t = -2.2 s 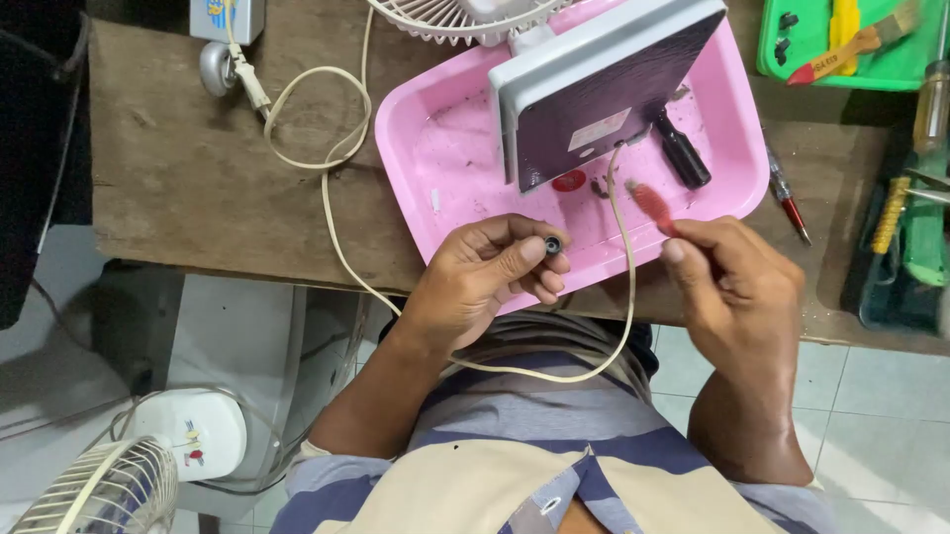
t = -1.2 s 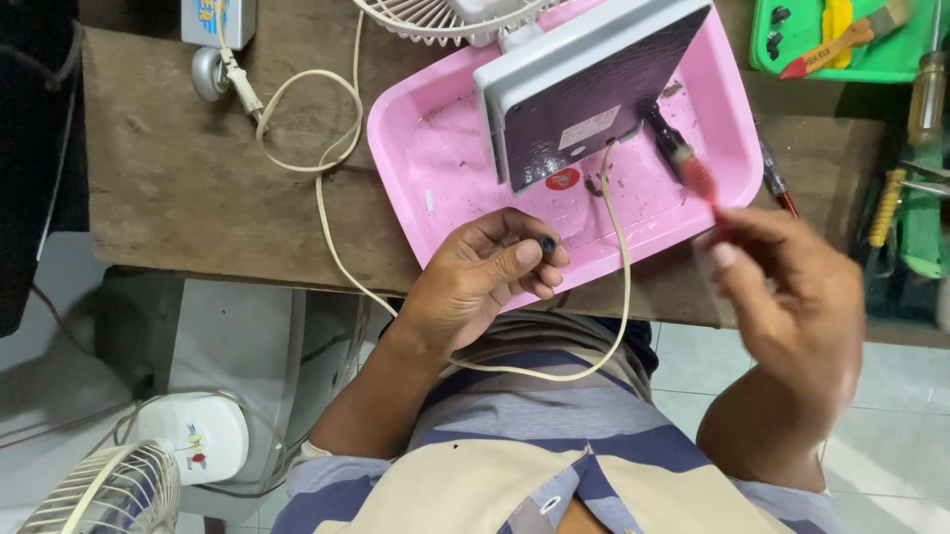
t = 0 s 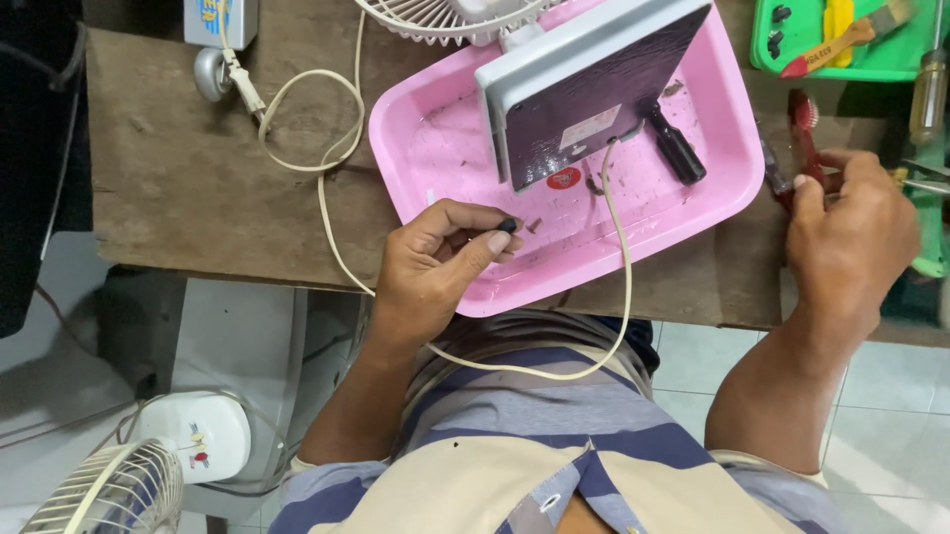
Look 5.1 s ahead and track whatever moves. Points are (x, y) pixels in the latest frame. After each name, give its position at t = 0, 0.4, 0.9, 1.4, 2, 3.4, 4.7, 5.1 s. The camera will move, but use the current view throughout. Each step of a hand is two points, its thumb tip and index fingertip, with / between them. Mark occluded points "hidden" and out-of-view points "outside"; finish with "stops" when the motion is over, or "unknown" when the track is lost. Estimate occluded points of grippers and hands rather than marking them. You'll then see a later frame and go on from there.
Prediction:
red toothbrush: (810, 171) (804, 167) (805, 196) stops
small black rubber foot: (508, 225) (514, 235) (532, 242) (559, 261) (597, 263) (574, 256) (488, 224) (494, 219)
left hand: (504, 238)/(503, 223) (512, 248)/(501, 240) (526, 253)/(535, 230) (553, 263)/(561, 257) (552, 254)/(548, 246) (536, 238)/(528, 228) (480, 231)/(485, 224) (487, 228)/(492, 221)
right hand: (811, 183)/(822, 161) (809, 184)/(818, 162) (769, 191)/(773, 182) (569, 274)/(562, 263) (599, 276)/(599, 253) (569, 270)/(577, 243) (535, 234)/(544, 231) (559, 231)/(550, 219)

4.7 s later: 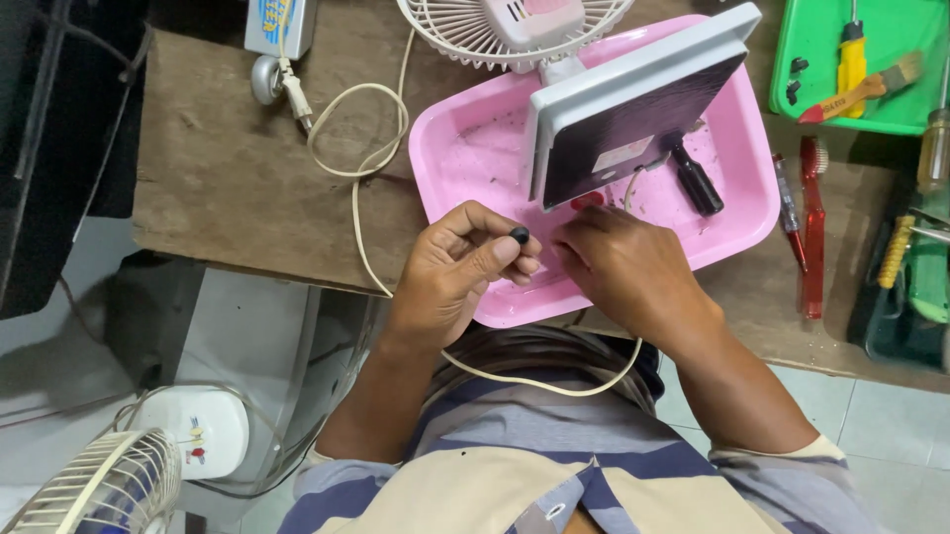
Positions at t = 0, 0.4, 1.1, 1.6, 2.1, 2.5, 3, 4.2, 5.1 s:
small black rubber foot: (520, 236) (525, 232) (558, 245) (537, 210) (557, 230) (572, 212) (582, 148) (569, 141) (568, 144)
left hand: (512, 241)/(516, 235) (519, 239)/(523, 233) (551, 256)/(551, 237) (530, 217)/(529, 200) (556, 239)/(556, 221) (565, 219)/(567, 204) (576, 181)/(531, 68) (558, 155)/(546, 79) (553, 154)/(544, 85)
right hand: (559, 250)/(567, 248) (586, 247)/(579, 235) (596, 256)/(581, 249) (567, 250)/(571, 253) (562, 239)/(563, 228) (580, 223)/(576, 207) (598, 149)/(599, 146) (593, 146)/(590, 149) (586, 147)/(587, 167)

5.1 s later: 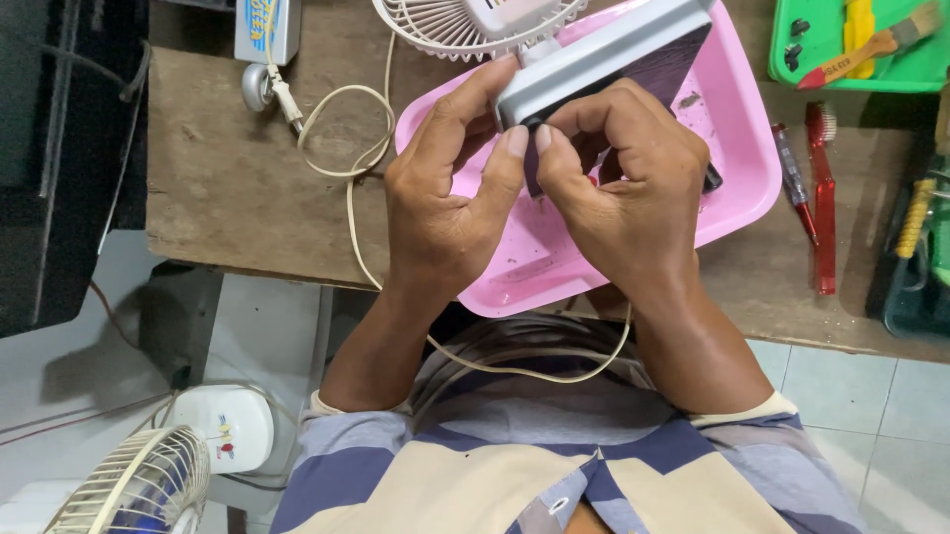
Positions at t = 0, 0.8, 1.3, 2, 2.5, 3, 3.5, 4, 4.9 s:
small metal screw: (540, 205) (540, 205) (540, 205) (540, 205) (545, 183) (551, 160) (556, 137) hidden hidden
left hand: (516, 135)/(499, 66) (515, 138)/(502, 68) (517, 136)/(502, 68) (519, 130)/(506, 68) (518, 132)/(503, 68) (516, 132)/(504, 68) (517, 131)/(502, 67) (516, 129)/(527, 98) (526, 138)/(522, 125)
right hand: (551, 126)/(553, 146) (549, 125)/(550, 139) (551, 126)/(550, 137) (591, 200)/(582, 195) (568, 221)/(568, 221) (548, 233)/(561, 232) (554, 140)/(572, 136) (548, 127)/(553, 115) (554, 122)/(562, 114)

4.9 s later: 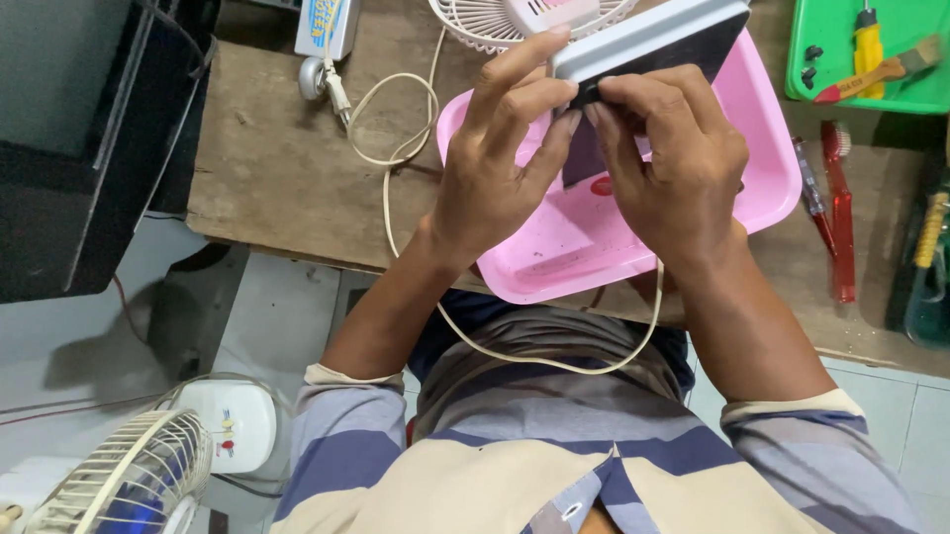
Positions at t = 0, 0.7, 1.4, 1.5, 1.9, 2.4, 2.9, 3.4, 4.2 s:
small black rubber foot: (585, 95) (592, 90) (588, 155) (585, 156) (574, 189) (579, 182) (585, 173) (587, 170) (592, 175)
small metal screw: hidden hidden (590, 148) hidden hidden hidden hidden hidden (604, 173)
left hand: (571, 112)/(573, 93) (579, 97)/(586, 89) (581, 156)/(580, 144) (577, 179)/(579, 157) (563, 206)/(561, 168) (568, 193)/(571, 168) (580, 180)/(583, 154) stops
right hand: (601, 95)/(610, 85) (599, 97)/(607, 84) (597, 152)/(603, 130) (598, 166)/(592, 146) (604, 191)/(581, 180) (603, 185)/(582, 177) (610, 171)/(598, 169) (605, 172)/(603, 170) (607, 171)/(612, 171)

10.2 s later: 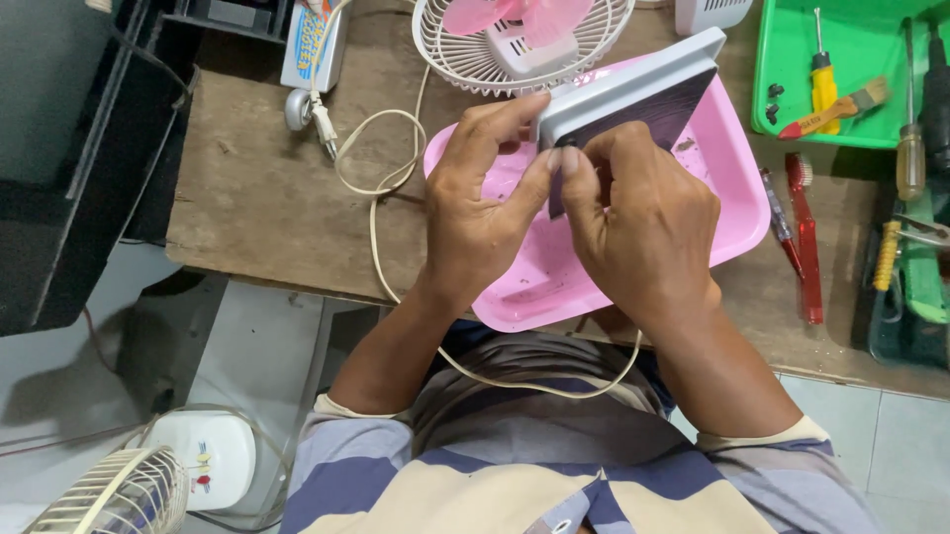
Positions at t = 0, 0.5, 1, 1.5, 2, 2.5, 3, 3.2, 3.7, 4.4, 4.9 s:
left hand: (553, 155)/(542, 98) (550, 154)/(541, 99) (553, 155)/(542, 97) (556, 154)/(544, 96) (554, 153)/(543, 95) (555, 154)/(544, 97) (575, 163)/(559, 128) (586, 151)/(572, 142) (573, 134)/(581, 140) (579, 136)/(583, 142) (595, 143)/(576, 144)
right hand: (571, 151)/(599, 169) (578, 146)/(591, 170) (577, 150)/(600, 161) (580, 146)/(605, 181) (580, 146)/(593, 171) (585, 142)/(590, 162) (610, 172)/(626, 184) (614, 185)/(630, 199) (640, 155)/(645, 160) (627, 169)/(633, 177) (621, 181)/(628, 182)

